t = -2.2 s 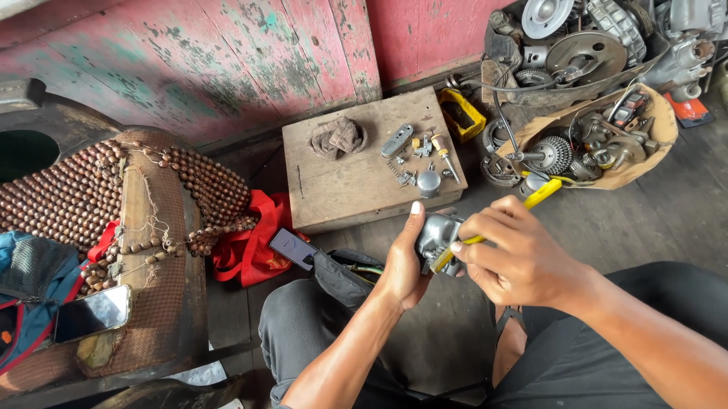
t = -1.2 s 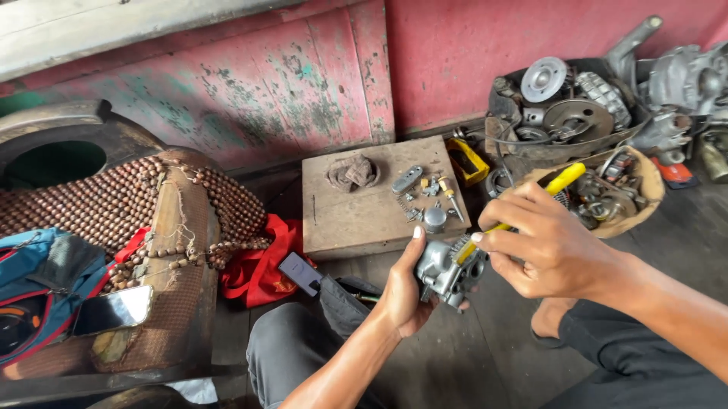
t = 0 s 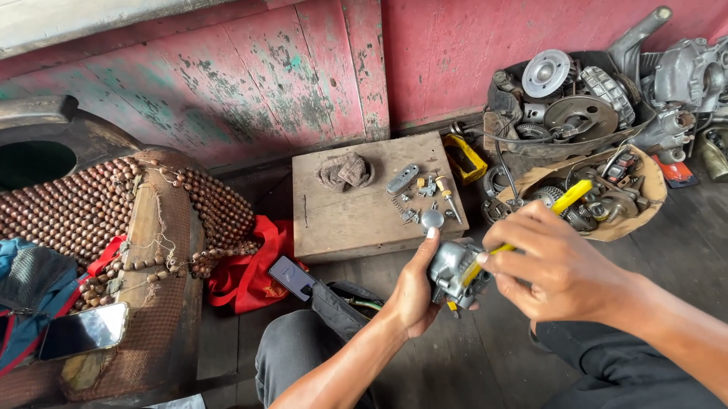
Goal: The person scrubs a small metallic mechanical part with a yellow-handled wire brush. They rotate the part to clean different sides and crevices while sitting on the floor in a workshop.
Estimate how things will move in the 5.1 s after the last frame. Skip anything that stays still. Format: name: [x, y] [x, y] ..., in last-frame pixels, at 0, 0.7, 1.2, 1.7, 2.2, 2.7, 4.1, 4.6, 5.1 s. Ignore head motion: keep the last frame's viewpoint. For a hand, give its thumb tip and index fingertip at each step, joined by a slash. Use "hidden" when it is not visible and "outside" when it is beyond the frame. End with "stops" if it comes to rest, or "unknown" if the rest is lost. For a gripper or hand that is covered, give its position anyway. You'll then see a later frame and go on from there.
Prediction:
left hand: [434, 226]/[479, 252] [436, 229]/[475, 264] [432, 230]/[477, 257] [433, 230]/[484, 251] [432, 231]/[478, 250] [435, 233]/[482, 253] [437, 235]/[480, 252] [439, 241]/[475, 261] [441, 235]/[477, 257]

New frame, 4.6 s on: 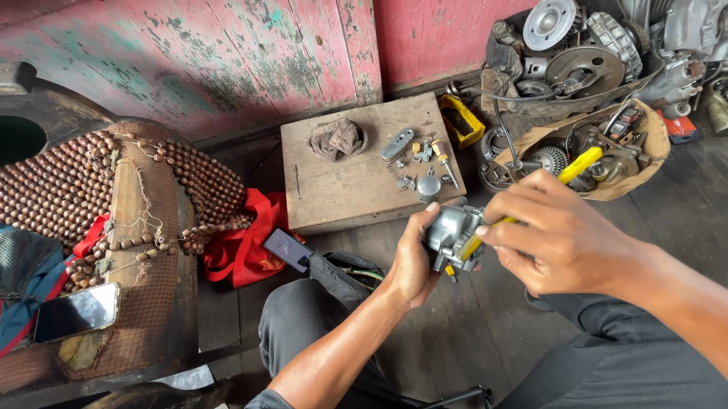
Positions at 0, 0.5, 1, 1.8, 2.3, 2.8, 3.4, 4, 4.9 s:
silver metal carburetor body: [455, 236] [459, 233] [464, 237] [469, 246] [467, 249] [454, 226] stops
yellow-handled wire brush: [529, 203] [533, 201] [512, 200] [535, 201] [535, 205] [552, 155] [540, 190] stops
left hand: [436, 203]/[474, 224] [438, 197]/[476, 220] [437, 196]/[480, 219] [447, 199]/[490, 247] [440, 199]/[488, 247] [418, 183]/[474, 195] [417, 184]/[478, 199] [420, 187]/[475, 196] [421, 189]/[476, 195]
right hand: [494, 236]/[491, 241] [498, 233]/[496, 238] [477, 242]/[486, 213] [473, 255]/[498, 231] [473, 252]/[498, 231] [533, 176]/[533, 172] [506, 202]/[497, 204] [503, 209]/[502, 214] [503, 216]/[502, 218]

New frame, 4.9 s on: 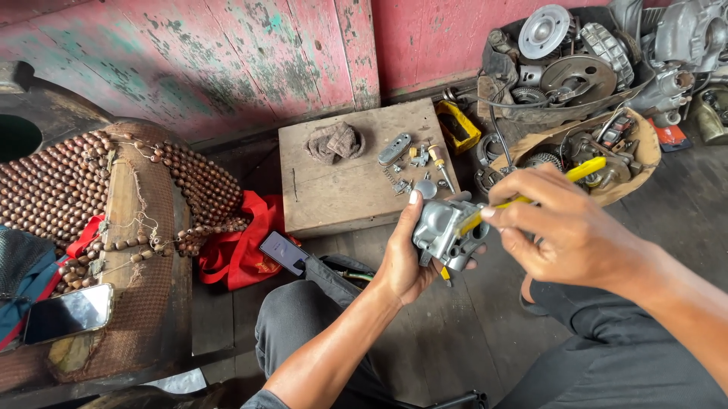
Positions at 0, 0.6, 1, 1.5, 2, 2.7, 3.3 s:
yellow-handled wire brush: [530, 197] [556, 164] [536, 180] [543, 178] [543, 190] [542, 207] [599, 164]
left hand: [417, 193]/[472, 200] [412, 192]/[472, 194] [410, 191]/[463, 204] [402, 188]/[469, 195] stops
right hand: [498, 220]/[497, 222] [529, 176]/[533, 176] [518, 185]/[510, 177] [523, 186]/[522, 175] [519, 194]/[514, 182] [496, 220]/[513, 232] [558, 165]/[551, 172]

